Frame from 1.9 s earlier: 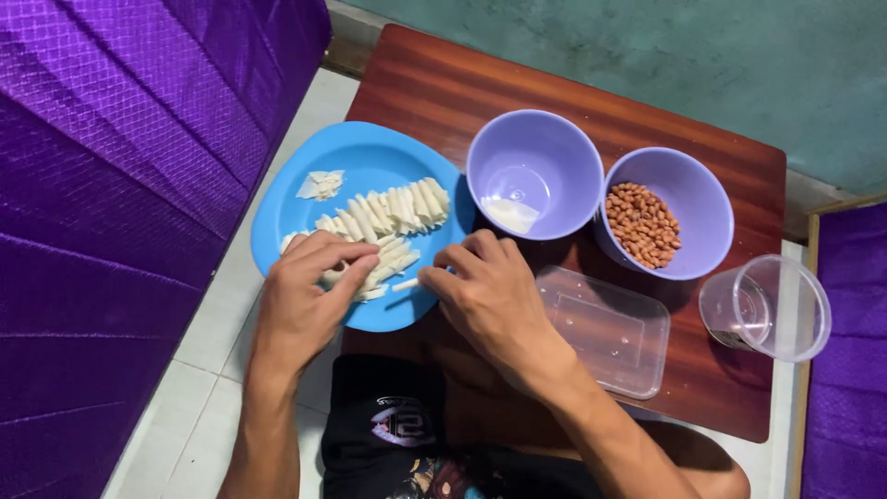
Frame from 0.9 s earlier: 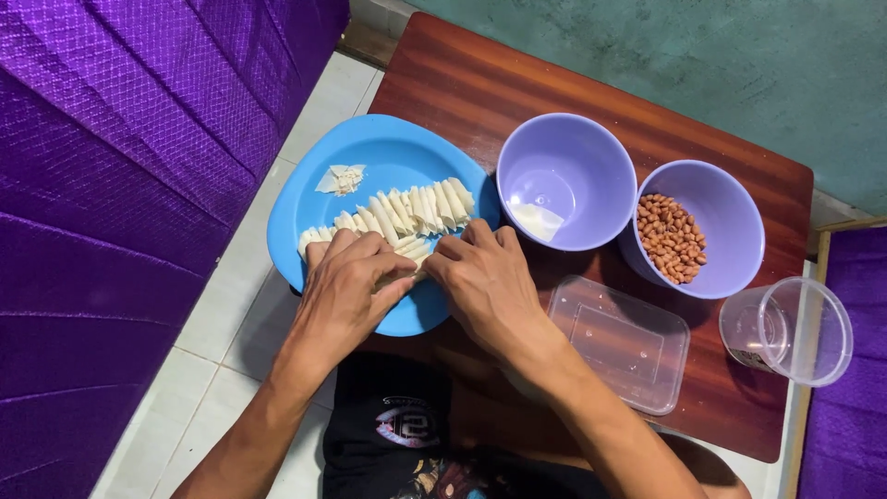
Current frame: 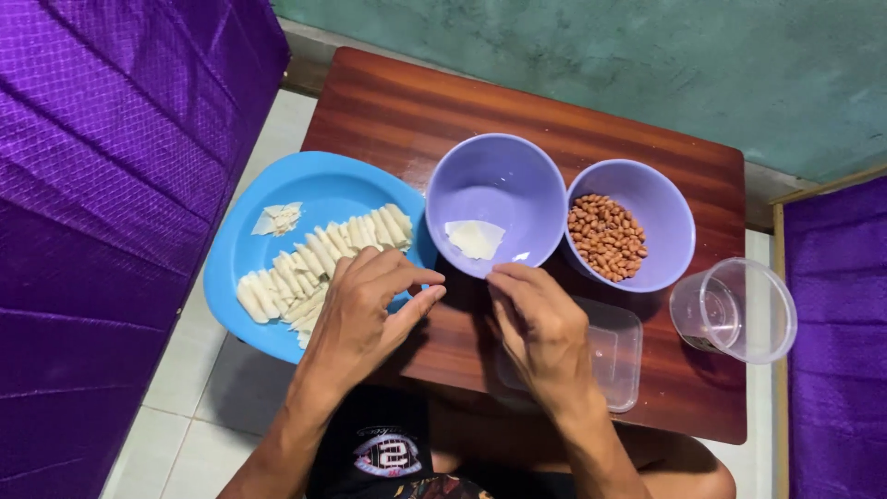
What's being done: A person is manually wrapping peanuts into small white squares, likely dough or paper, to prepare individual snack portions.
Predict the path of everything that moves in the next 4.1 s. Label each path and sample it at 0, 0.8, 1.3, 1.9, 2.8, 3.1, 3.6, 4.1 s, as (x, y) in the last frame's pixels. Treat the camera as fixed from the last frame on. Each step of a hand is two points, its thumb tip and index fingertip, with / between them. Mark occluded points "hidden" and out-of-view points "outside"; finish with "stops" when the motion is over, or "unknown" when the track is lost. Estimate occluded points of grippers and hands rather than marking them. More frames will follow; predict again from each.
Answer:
purple bowl of peanuts: (628, 226) (628, 226) (628, 226) (656, 273) (600, 359) stops
left hand: (440, 290)/(443, 284) (482, 297)/(485, 280) (503, 286)/(503, 259) (495, 282)/(507, 252) (590, 396)/(633, 335) (581, 391)/(614, 340) (622, 360)/(605, 345) (610, 336)/(618, 326)
right hand: (492, 288)/(485, 278) (510, 321)/(506, 294) (614, 299)/(617, 278) (654, 369)/(655, 342) (638, 463)/(639, 431) (652, 458)/(649, 432) (660, 456)/(661, 435) (681, 444)/(684, 419)

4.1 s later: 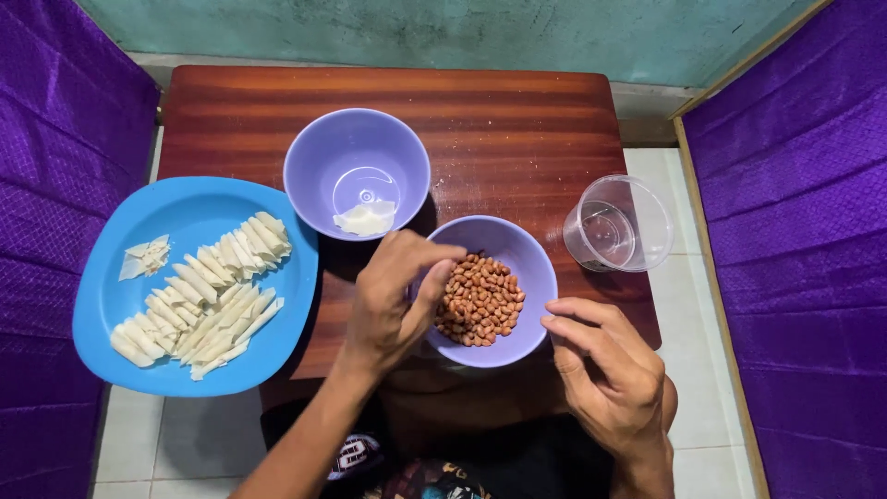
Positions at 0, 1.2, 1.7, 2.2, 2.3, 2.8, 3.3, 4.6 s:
left hand: (452, 267)/(462, 256) (407, 289)/(431, 275) stops
right hand: (554, 347)/(547, 323) (460, 274)/(473, 285) (460, 280)/(493, 299) (466, 291)/(476, 291) (466, 288)/(467, 293) (487, 283)/(477, 289) (496, 277)/(476, 265) (464, 313)/(458, 295)

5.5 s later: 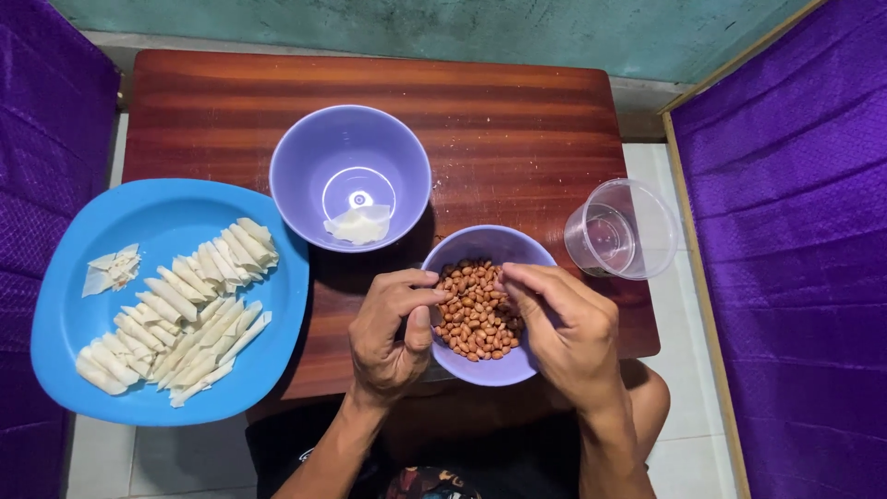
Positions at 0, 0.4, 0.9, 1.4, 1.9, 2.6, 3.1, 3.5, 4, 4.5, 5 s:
right hand: (507, 282)/(495, 270) (505, 295)/(500, 286) (495, 304)/(495, 285) (496, 301)/(495, 282) (498, 297)/(498, 278) (504, 296)/(510, 279) (500, 298)/(510, 279) (498, 302)/(506, 287) (472, 326)/(473, 286) (504, 302)/(475, 271) (467, 351)/(453, 276)

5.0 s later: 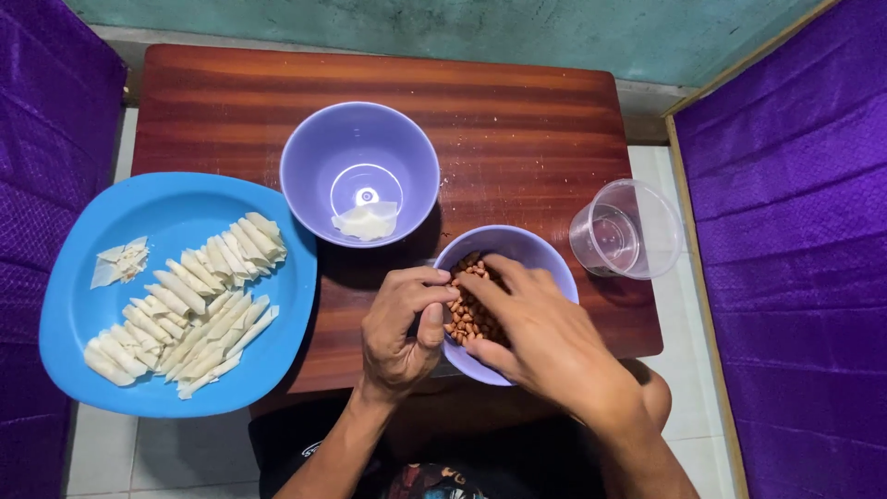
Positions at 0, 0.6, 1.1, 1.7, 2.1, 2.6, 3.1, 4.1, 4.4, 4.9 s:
purple bowl of peanuts: (504, 304) (511, 309) (513, 311) (509, 298) (505, 298) (505, 298) (500, 299) (498, 296) (495, 295) (521, 201)
left hand: (444, 307)/(455, 294) (502, 328)/(515, 294) (506, 296)/(502, 289) (536, 260)/(497, 283) (543, 262)/(495, 281) (485, 324)/(519, 260) (522, 270)/(487, 273) (531, 267)/(521, 262) (536, 241)/(533, 236) (454, 233)/(464, 224)
right hand: (474, 349)/(462, 275) (572, 305)/(585, 263) (567, 311)/(563, 268) (564, 309)/(566, 263) (564, 312)/(565, 263) (563, 310)/(566, 262) (561, 310)/(563, 262) (560, 310)/(553, 260) (563, 308)/(562, 248) (561, 253)/(542, 226)

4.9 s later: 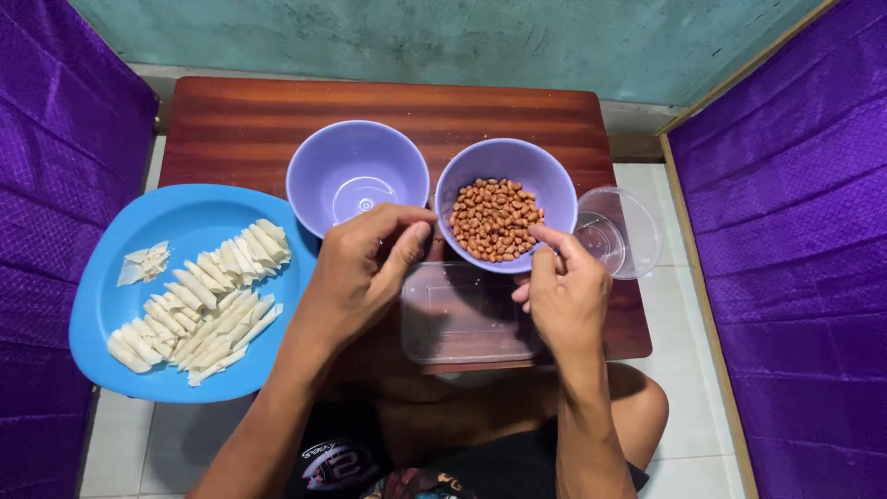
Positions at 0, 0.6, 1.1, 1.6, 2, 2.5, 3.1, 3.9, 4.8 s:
left hand: (428, 229)/(439, 221) (454, 301)/(466, 279) (432, 272)/(446, 255) (438, 203)/(457, 179) (397, 118)/(415, 92) (332, 120)/(348, 95) (427, 177)/(446, 159) (463, 231)/(480, 230) (470, 247)/(470, 257)
right hand: (543, 254)/(527, 229) (464, 318)/(445, 305) (509, 281)/(488, 264) (479, 221)/(471, 202) (503, 165)/(495, 160) (417, 176)/(408, 177) (494, 229)/(498, 228) (498, 221)/(495, 215) (503, 189)/(482, 178)

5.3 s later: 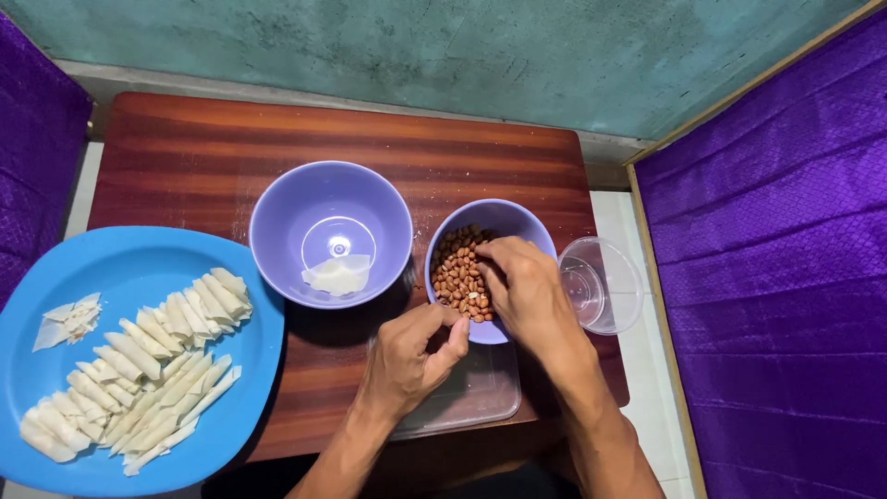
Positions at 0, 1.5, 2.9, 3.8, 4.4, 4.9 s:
single peanut: hidden hidden hidden (486, 283) (487, 294) (494, 302)
left hand: (463, 328)/(460, 329) (465, 320)/(458, 332) (462, 320)/(458, 332) (478, 297)/(488, 284) (475, 303)/(488, 288) (480, 311)/(491, 303)
right hand: (485, 270)/(480, 249) (513, 249)/(502, 239) (461, 269)/(467, 265) (491, 290)/(474, 288) (486, 299)/(487, 296) (489, 297)/(497, 309)

